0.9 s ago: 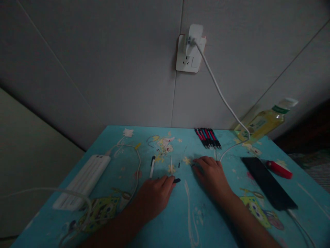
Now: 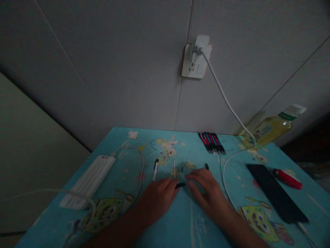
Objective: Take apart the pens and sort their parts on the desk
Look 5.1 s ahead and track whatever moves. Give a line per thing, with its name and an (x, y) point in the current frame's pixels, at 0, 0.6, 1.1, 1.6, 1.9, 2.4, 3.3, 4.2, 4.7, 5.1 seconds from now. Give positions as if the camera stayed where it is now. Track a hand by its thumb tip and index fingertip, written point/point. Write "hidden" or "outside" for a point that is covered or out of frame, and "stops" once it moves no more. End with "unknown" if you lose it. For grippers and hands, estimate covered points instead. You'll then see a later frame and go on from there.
black pen grip: (180, 185) (183, 188) (184, 185) (185, 188) (185, 188) (183, 187) (186, 183) (217, 166) (216, 167) (213, 169)
left hand: (176, 190)/(178, 184) (177, 192)/(177, 191) (175, 191)/(178, 184) (175, 192)/(177, 191) (174, 191)/(178, 189) (170, 189)/(178, 187) (165, 185)/(177, 180) (173, 186)/(177, 186) (174, 187)/(177, 186) (175, 190)/(178, 190)
right hand: (191, 183)/(185, 178) (186, 190)/(181, 188) (185, 192)/(179, 184) (183, 194)/(181, 187) (183, 192)/(180, 188) (184, 192)/(183, 191) (190, 188)/(185, 184) (219, 169)/(217, 165) (214, 169)/(216, 164) (210, 170)/(213, 162)

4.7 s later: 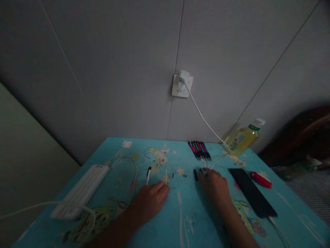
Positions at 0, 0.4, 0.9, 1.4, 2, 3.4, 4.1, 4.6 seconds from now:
white pen refill: hidden hidden hidden hidden (169, 183) (171, 180) (166, 175) (167, 175)
left hand: (165, 192)/(168, 191) (166, 194)/(169, 195) (164, 194)/(167, 195) (165, 193)/(166, 195) (164, 190)/(166, 192) (165, 190)/(170, 183) (166, 196)/(169, 189) (166, 196)/(168, 193)
right hand: (201, 173)/(203, 169) (198, 175)/(200, 167) (199, 175)/(200, 166) (200, 173)/(199, 168) (172, 187)/(169, 185) (181, 179)/(177, 173) (174, 175)/(170, 174) (178, 184)/(172, 178)

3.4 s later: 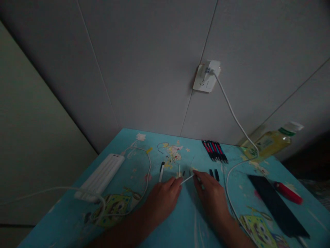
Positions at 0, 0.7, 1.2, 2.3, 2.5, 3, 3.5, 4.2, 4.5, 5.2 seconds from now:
blue pen barrel: hidden hidden hidden hidden hidden hidden (181, 179) (183, 185) (184, 186) (186, 188)
white pen refill: (187, 179) (180, 173) (182, 174) stops
left hand: (179, 188)/(184, 182) (179, 194)/(182, 188) (179, 194)/(181, 192) (177, 193)/(184, 189) (182, 192)/(186, 178) (185, 199)/(194, 182) (179, 177)/(177, 169) (180, 184)/(181, 175) (183, 193)/(189, 185) (185, 194)/(190, 180)
right hand: (197, 179)/(192, 172) (187, 174)/(184, 172) (191, 184)/(186, 177) (193, 181)/(188, 174) (191, 187)/(185, 178) (188, 194)/(186, 184) (188, 190)/(186, 187) (185, 194)/(182, 188) (184, 199)/(181, 195) (182, 199)/(180, 203)

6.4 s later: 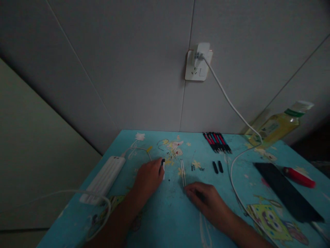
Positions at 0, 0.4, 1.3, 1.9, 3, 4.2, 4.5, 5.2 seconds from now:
red pen barrel: hidden (208, 140) (209, 140) (209, 138) (186, 184) (185, 182) (186, 184) hidden
left hand: (162, 165)/(164, 160) (164, 166)/(165, 161) (172, 172)/(174, 168) (175, 175)/(178, 170) (185, 188)/(188, 186) (183, 187)/(187, 179) stops
right hand: (187, 192)/(184, 195) (188, 194)/(182, 192) (214, 149)/(216, 149) (221, 143)/(222, 144) (195, 182)/(198, 194) (195, 184)/(189, 182) (197, 185)/(191, 182) (209, 171)/(204, 166)

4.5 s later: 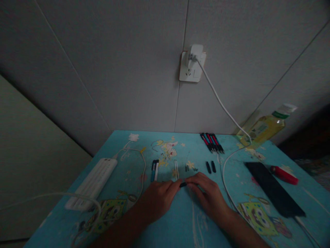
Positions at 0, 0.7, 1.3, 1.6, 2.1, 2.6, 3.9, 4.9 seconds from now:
black pen grip: (184, 185) (182, 183) (182, 183) (182, 183) (184, 186) (186, 185) (183, 186) (195, 177)
left hand: (177, 190)/(182, 182) (176, 188)/(182, 181) (176, 189)/(182, 181) (178, 189)/(179, 184) (179, 189)/(176, 189) (177, 189)/(176, 190) (178, 189)/(175, 190) (170, 182)/(174, 183)
right hand: (191, 185)/(184, 183) (203, 171)/(197, 166) (203, 171)/(197, 165) (196, 180)/(189, 174) (187, 187)/(183, 188) (185, 190)/(182, 184) (187, 188)/(184, 188) (194, 179)/(190, 175)

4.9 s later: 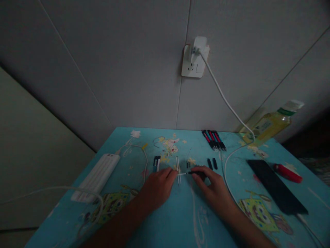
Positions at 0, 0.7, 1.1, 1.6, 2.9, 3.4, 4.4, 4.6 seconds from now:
black pen grip: (196, 173) (218, 160) (215, 162) (218, 162) (213, 160) stops
white pen refill: (181, 174) (177, 169) (178, 169) (178, 170) (173, 165) (174, 167) stops
left hand: (172, 178)/(175, 179) (169, 174)/(171, 174) (169, 174)/(172, 175) (170, 175)/(172, 176) (168, 171)/(167, 175) stops
right hand: (195, 175)/(191, 171) (217, 161)/(217, 158) (214, 163)/(213, 159) (214, 162)/(212, 158) (193, 166)/(194, 169) (193, 168)/(194, 170) (200, 171)/(193, 164) (199, 170)/(193, 163)

